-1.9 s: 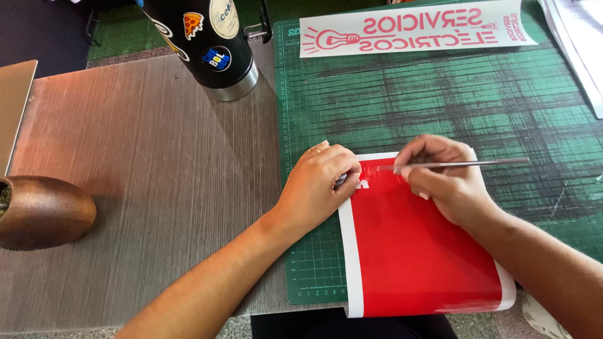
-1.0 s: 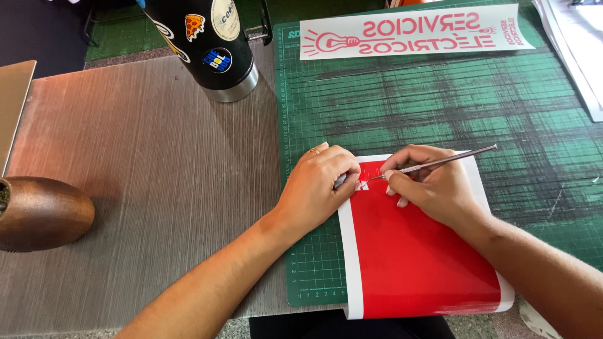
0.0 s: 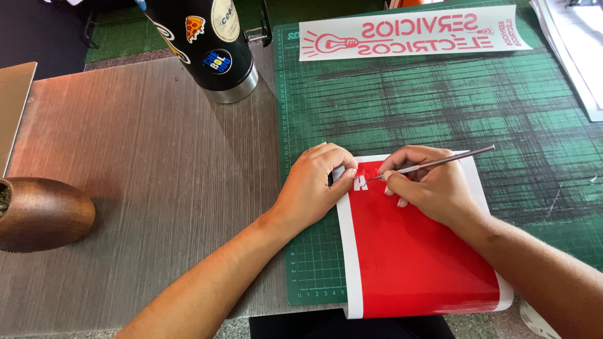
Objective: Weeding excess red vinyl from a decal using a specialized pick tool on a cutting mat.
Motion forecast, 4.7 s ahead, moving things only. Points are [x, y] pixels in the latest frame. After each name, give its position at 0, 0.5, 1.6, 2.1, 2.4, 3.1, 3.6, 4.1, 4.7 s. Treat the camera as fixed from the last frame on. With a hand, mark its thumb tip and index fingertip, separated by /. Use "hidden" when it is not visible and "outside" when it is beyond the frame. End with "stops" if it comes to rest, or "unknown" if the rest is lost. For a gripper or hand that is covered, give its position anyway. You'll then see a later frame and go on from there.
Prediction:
metal weeding pick: [431, 165] [430, 165] [410, 185] [379, 156] [368, 123] [341, 121] stops
red vinyl sheet on white backing: [421, 237] [421, 237] [421, 237] [407, 210] [399, 194] [398, 199] [398, 199] [399, 196] [396, 180]
red vinyl letter A: [360, 174] [359, 171] [345, 153] [322, 140] [321, 142] [356, 157] [363, 171] [371, 156] [351, 283]
left hand: [353, 172]/[353, 174] [352, 169]/[352, 171] [333, 154]/[337, 152] [310, 144]/[315, 141] [309, 146]/[313, 142] [348, 171]/[353, 167] [366, 188]/[364, 188] [352, 225]/[354, 180] [345, 212]/[354, 161]
right hand: [389, 179]/[381, 175] [389, 181]/[382, 176] [387, 168]/[375, 161] [352, 174]/[356, 122] [360, 128]/[349, 103] [365, 145]/[361, 163] [370, 171]/[368, 182] [376, 148]/[373, 151] [349, 273]/[363, 282]

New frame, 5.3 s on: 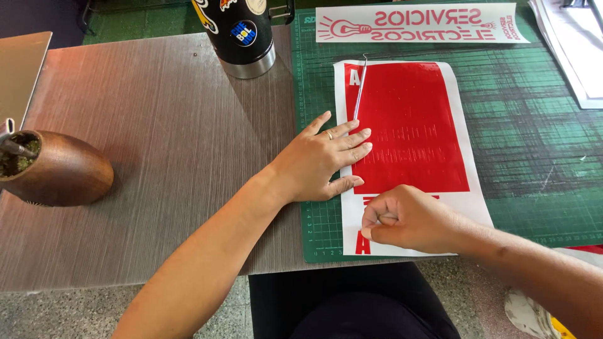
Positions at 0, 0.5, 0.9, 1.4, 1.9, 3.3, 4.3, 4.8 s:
metal weeding pick: [361, 89] [361, 89] [361, 89] [361, 89] [361, 89] [346, 119] [415, 87] [417, 100]
red vinyl sheet on white backing: [407, 153] [407, 153] [407, 153] [407, 153] [407, 153] [397, 177] stops
red vinyl letter A: [363, 243] [362, 244] [362, 244] [361, 241] [362, 243] [343, 278] stops
left hand: [360, 182]/[367, 150] [361, 185]/[369, 154] [361, 185]/[369, 155] [361, 185]/[370, 155] [359, 186]/[369, 156] [356, 202]/[349, 194] [368, 200]/[353, 183] [360, 139]/[354, 104]
right hand: [369, 235]/[371, 239] [369, 234]/[371, 238] [370, 239]/[371, 239] [360, 257]/[369, 232] [356, 250]/[368, 222] [351, 119]/[347, 116] [385, 86]/[391, 84] [390, 98]/[391, 89]

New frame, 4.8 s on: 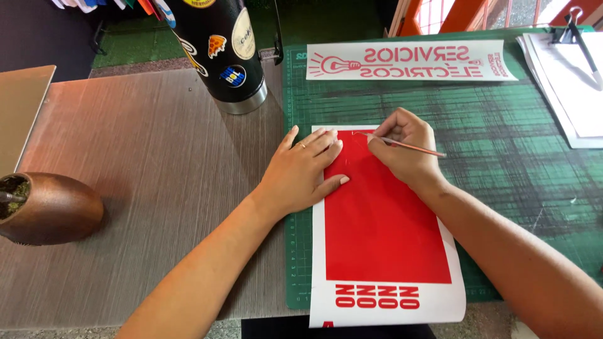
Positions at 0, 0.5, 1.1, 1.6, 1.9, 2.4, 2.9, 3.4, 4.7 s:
metal weeding pick: [400, 144] [401, 149] [397, 152] stops
left hand: [346, 179]/[341, 144] [342, 159]/[340, 143] [341, 158]/[340, 142] [339, 158]/[339, 142] [339, 158]/[339, 142] [339, 158]/[339, 141] [337, 157]/[338, 126] [338, 159]/[335, 128] [338, 159]/[341, 135]
right hand: [375, 139]/[377, 131] [369, 141]/[378, 139] [367, 143]/[374, 141] [366, 143]/[374, 142] [365, 144]/[374, 143] [368, 142]/[376, 144] [363, 145]/[372, 142] [359, 143]/[367, 144] [364, 141]/[369, 136]

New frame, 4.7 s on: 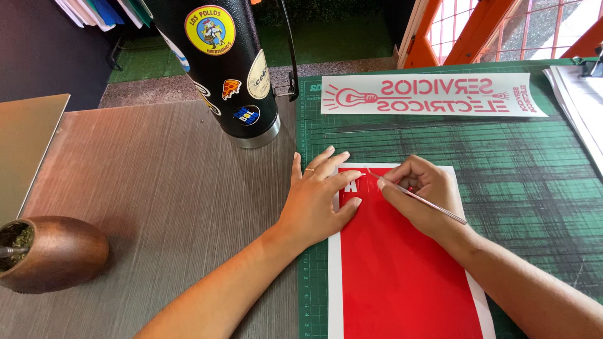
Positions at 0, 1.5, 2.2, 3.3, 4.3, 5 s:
metal weeding pick: [417, 197] [409, 186] [431, 327] [412, 327] [410, 332] [393, 322]
red vinyl sheet on white backing: [403, 259] [403, 259] [397, 230] [399, 253] stops
red vinyl letter T: [364, 183] [377, 173] outside outside outside outside
left hand: [355, 202]/[359, 177] [371, 265]/[350, 162] [360, 210]/[347, 148] outside outside outside
right hand: [384, 185]/[389, 179] [378, 177]/[390, 170] [367, 335]/[392, 319] [358, 327]/[383, 320] [359, 328]/[380, 327] [348, 331]/[368, 304]

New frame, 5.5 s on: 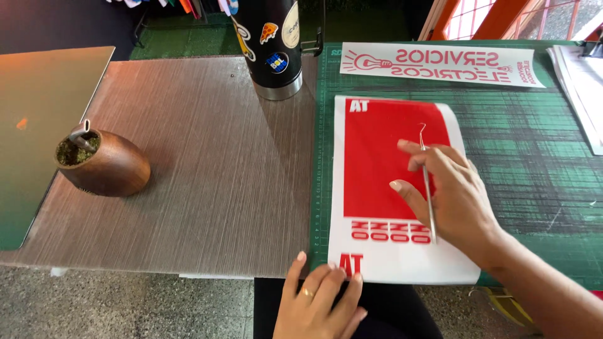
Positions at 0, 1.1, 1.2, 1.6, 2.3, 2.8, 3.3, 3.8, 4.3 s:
metal weeding pick: [427, 184] [439, 141] [436, 142] [421, 157] stops
red vinyl sheet on white backing: [399, 186] [396, 220] stops
left hand: [368, 306]/[356, 280] [372, 194]/[362, 155] [372, 194]/[362, 155] [373, 193]/[364, 152] [374, 191]/[364, 152] [376, 192]/[364, 154] [375, 193]/[367, 146] stops
right hand: [396, 184]/[413, 176] [402, 136]/[398, 135] [396, 140]/[398, 135] [389, 148]/[400, 147] [386, 151]/[396, 153] stops

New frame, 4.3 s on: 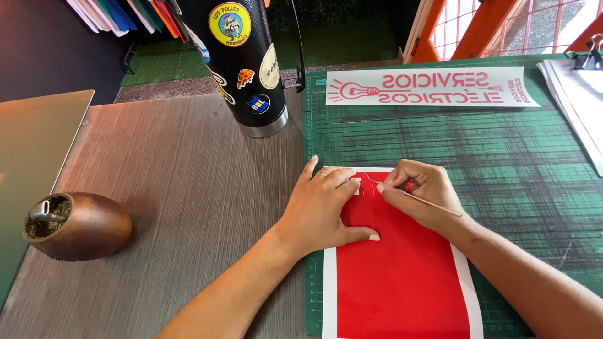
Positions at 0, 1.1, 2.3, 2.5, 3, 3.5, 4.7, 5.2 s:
metal weeding pick: [414, 197] [423, 190] [407, 190] [403, 184] [405, 185] [410, 186] [421, 186] [430, 176]
red vinyl sheet on white backing: [398, 260] [398, 260] [398, 260] [398, 260] [398, 260] [398, 260] [384, 246] [391, 236]
red vinyl letter E: [367, 186] [367, 186] [367, 186] [367, 186] [367, 185] [370, 186] [389, 137] [416, 124]
left hand: [371, 237]/[359, 187] [369, 237]/[365, 181] [373, 239]/[364, 178] [373, 240]/[364, 181] [372, 239]/[362, 183] [373, 239]/[363, 183] [364, 207]/[338, 163] [373, 263]/[365, 188]
right hand: [382, 189]/[392, 190] [388, 184]/[399, 183] [379, 192]/[397, 194] [376, 188]/[396, 189] [376, 187]/[398, 190] [378, 185]/[401, 190] [379, 230]/[393, 139] [398, 227]/[414, 131]

